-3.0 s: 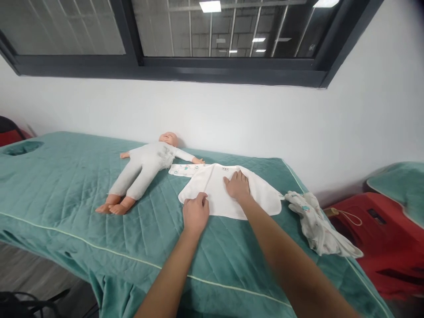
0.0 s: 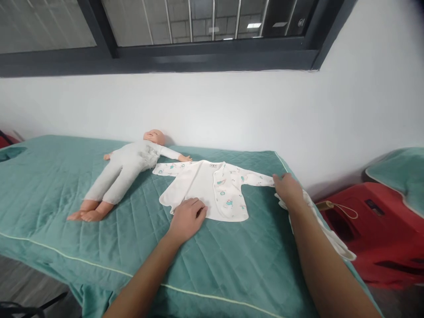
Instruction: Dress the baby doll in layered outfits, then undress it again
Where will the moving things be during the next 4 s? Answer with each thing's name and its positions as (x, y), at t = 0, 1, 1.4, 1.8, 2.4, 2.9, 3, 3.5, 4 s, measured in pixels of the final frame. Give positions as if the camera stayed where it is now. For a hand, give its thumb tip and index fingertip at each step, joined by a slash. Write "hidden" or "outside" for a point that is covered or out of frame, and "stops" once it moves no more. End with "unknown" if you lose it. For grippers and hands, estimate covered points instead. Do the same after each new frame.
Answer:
left hand: (205, 208)/(203, 216) (204, 207)/(202, 214) (203, 206)/(201, 214) (209, 209)/(205, 214) (223, 209)/(221, 214) (219, 209)/(221, 211) (220, 208)/(224, 210) (262, 218)/(266, 212) (255, 219)/(255, 223)
right hand: (275, 178)/(280, 178) (232, 178)/(235, 170) (249, 180)/(260, 174) (241, 182)/(240, 175) (245, 178)/(248, 172) (215, 183)/(217, 183) (221, 180)/(220, 182) (257, 172)/(255, 172) (229, 179)/(229, 170)

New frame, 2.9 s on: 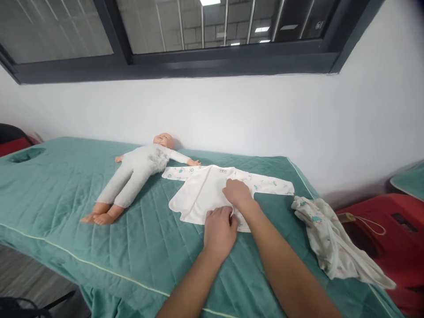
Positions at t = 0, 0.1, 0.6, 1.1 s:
left hand: (231, 217)/(233, 219) (232, 216)/(236, 218) (279, 229)/(283, 223) (270, 229)/(270, 234)
right hand: (226, 189)/(227, 188) (231, 185)/(231, 188) (270, 178)/(268, 178) (240, 184)/(240, 175)

